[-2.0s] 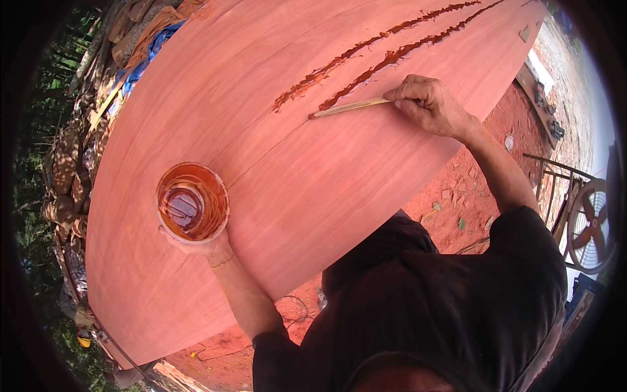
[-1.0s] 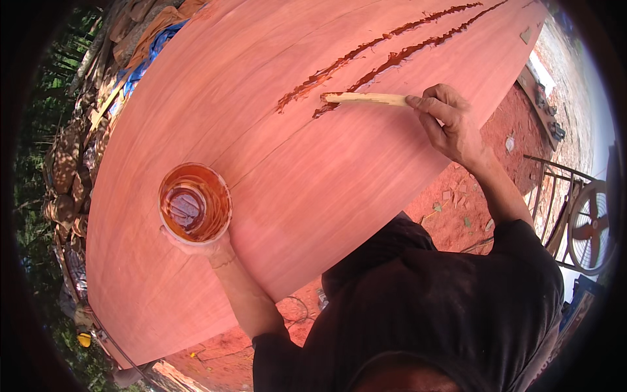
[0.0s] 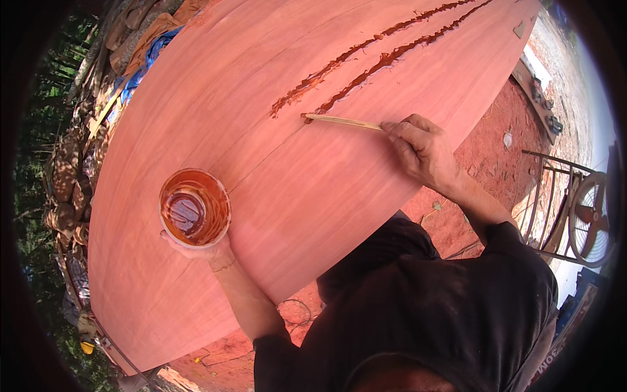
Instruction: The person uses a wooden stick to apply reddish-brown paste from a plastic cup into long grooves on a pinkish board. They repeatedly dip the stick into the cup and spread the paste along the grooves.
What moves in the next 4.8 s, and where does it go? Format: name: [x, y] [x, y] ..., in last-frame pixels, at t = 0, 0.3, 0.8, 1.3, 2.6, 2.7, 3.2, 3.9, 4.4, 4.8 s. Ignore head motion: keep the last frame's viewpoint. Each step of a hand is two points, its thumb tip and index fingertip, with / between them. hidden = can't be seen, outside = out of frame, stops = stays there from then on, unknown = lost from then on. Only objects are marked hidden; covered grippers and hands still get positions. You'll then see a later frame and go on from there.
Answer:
wooden applicator stick: [348, 122] [356, 115] [340, 127] [324, 140] [341, 133] [344, 133] [365, 122] [342, 144] [339, 141] [333, 129]
right hand: [400, 139]/[386, 126] [408, 130]/[394, 117] [397, 141]/[379, 126] [380, 156]/[365, 141] [387, 151]/[377, 138] [390, 151]/[380, 139] [411, 149]/[402, 134] [384, 171]/[375, 157] [377, 158]/[370, 151] [379, 144]/[368, 139]

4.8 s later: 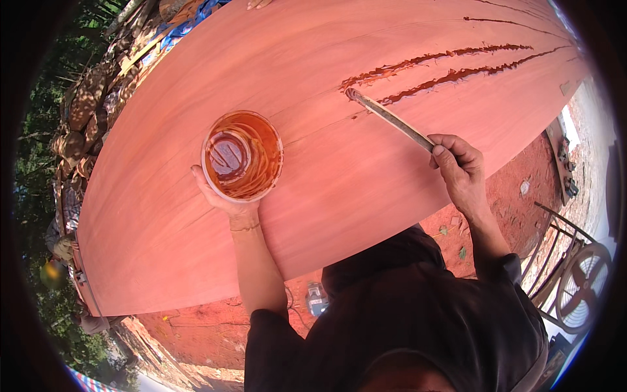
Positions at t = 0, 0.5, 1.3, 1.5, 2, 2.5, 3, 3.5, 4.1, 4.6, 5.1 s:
clear plastic cup of paste: [241, 156] [240, 157] [240, 156] [239, 155] [249, 158] [246, 164] [252, 166] [258, 168] [240, 171] [245, 169] [267, 163]
wooden applicator stick: [396, 122] [393, 130] [404, 129] [390, 130] [353, 156] [273, 138] [265, 159] [283, 162] [285, 146] [301, 162] [309, 140]
left hand: [193, 171]/[210, 138] [189, 171]/[206, 137] [191, 168]/[207, 134] [188, 169]/[211, 132] [192, 164]/[223, 129] [200, 161]/[224, 138] unknown
right hand: [435, 148]/[425, 141] [430, 156]/[423, 145] [448, 163]/[438, 146] [439, 161]/[426, 145] [418, 158]/[401, 147] [326, 139]/[307, 131] [327, 152]/[296, 145] [341, 161]/[330, 156] [334, 161]/[333, 151] [348, 166]/[341, 162] [364, 148]/[344, 137]

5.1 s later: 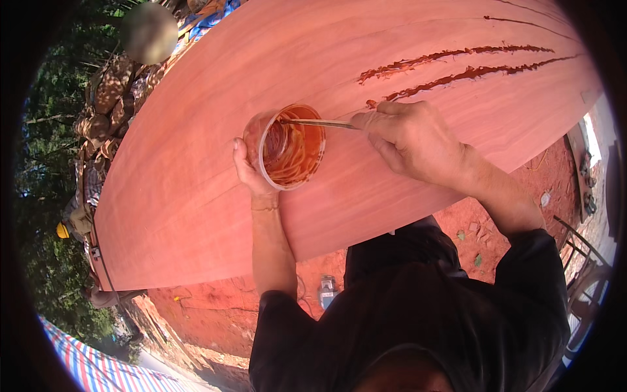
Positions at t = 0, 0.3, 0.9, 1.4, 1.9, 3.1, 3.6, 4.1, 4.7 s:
clear plastic cup of paste: [286, 146] [282, 146] [273, 141] [395, 128] [536, 131] [577, 75] [578, 72] [574, 79] [578, 97]
wooden applicator stick: [325, 123] [324, 145] [315, 171] [455, 160] [565, 159] [586, 86] hidden hidden [572, 49]
left hand: [229, 139]/[263, 112] [224, 144]/[254, 115] [219, 144]/[241, 112] [361, 126]/[354, 88] [540, 129]/[523, 102] [586, 79]/[570, 59] [585, 72]/[571, 59] [579, 76]/[566, 65] [573, 84]/[565, 76]
right hand: [378, 134]/[359, 122] [369, 148]/[352, 139] [348, 176]/[340, 178] [472, 175]/[463, 176] [570, 173]/[563, 169] [590, 98]/[588, 96] unknown

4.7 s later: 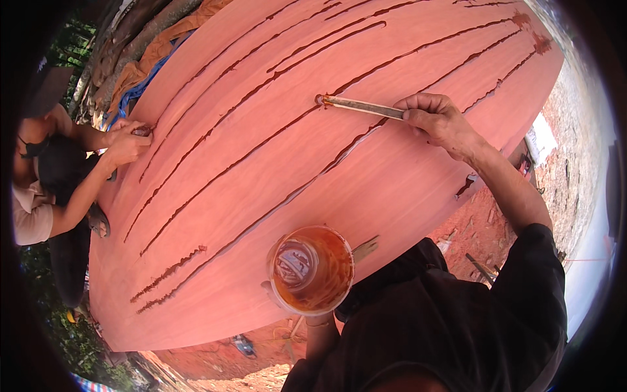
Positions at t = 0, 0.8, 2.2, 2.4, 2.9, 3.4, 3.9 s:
wooden applicator stick: [365, 108] [352, 111] [351, 114] [352, 115] [320, 139] [340, 137] [353, 123]
left hand: [260, 278]/[269, 247] [265, 275]/[276, 245] [264, 269]/[278, 241] [265, 269]/[278, 241] [265, 266]/[281, 238] [266, 267]/[282, 239] [269, 270]/[286, 240]
right hand: [404, 114]/[392, 113] [409, 130]/[387, 113] [403, 138]/[386, 121] [401, 139]/[386, 123] [377, 164]/[356, 146] [395, 170]/[377, 150] [401, 157]/[387, 136]

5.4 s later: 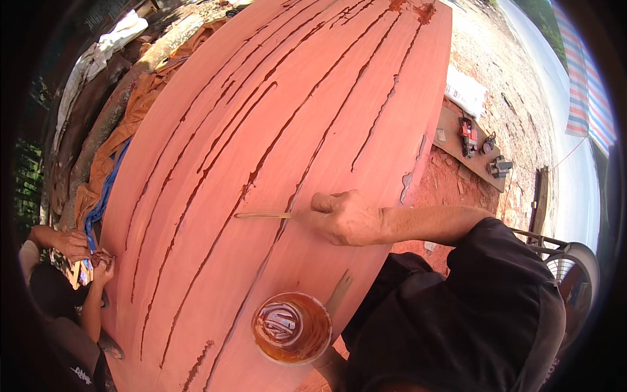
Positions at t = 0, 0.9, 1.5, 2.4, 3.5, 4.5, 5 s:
clear plastic cup of paste: [290, 328] [293, 332] [335, 300] [349, 281] [330, 287] [269, 147] [286, 136]
wooden applicator stick: [267, 216] [346, 89] [339, 85] [276, 185] [303, 146] [343, 71] [329, 77]
left hand: [262, 315]/[262, 291] [284, 331]/[271, 294] [323, 314]/[312, 287] [328, 282]/[319, 256] [313, 286]/[307, 261] [223, 163]/[231, 135] [228, 138]/[242, 120]
right hand: [319, 224]/[300, 213] [378, 78]/[375, 83] [367, 73]/[364, 72] [311, 168]/[307, 165] [335, 135]/[331, 134] [372, 53]/[364, 52] [353, 62]/[348, 63]

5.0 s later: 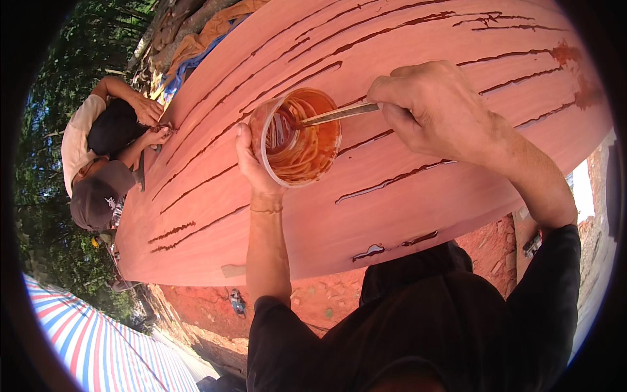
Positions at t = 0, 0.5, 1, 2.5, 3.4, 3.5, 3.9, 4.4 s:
clear plastic cup of paste: [297, 136] [301, 141] [316, 142] [306, 140] [254, 264] [258, 269] [266, 272] [271, 271]
wooden applicator stick: [343, 114] [344, 119] [346, 131] [352, 170] [447, 94] [440, 91] [400, 94] [392, 94]
left hand: [231, 126]/[269, 101] [238, 124]/[278, 101] [254, 117]/[295, 99] [233, 153]/[268, 108] [243, 255]/[253, 222] [246, 259]/[256, 228] [253, 260]/[263, 230] [260, 260]/[268, 229]
right hand: [395, 106]/[389, 104] [405, 114]/[398, 108] [409, 126]/[402, 120] [403, 175]/[393, 178] [486, 102]/[478, 104] [479, 97]/[472, 100] [437, 89]/[432, 91] [433, 91]/[426, 90]

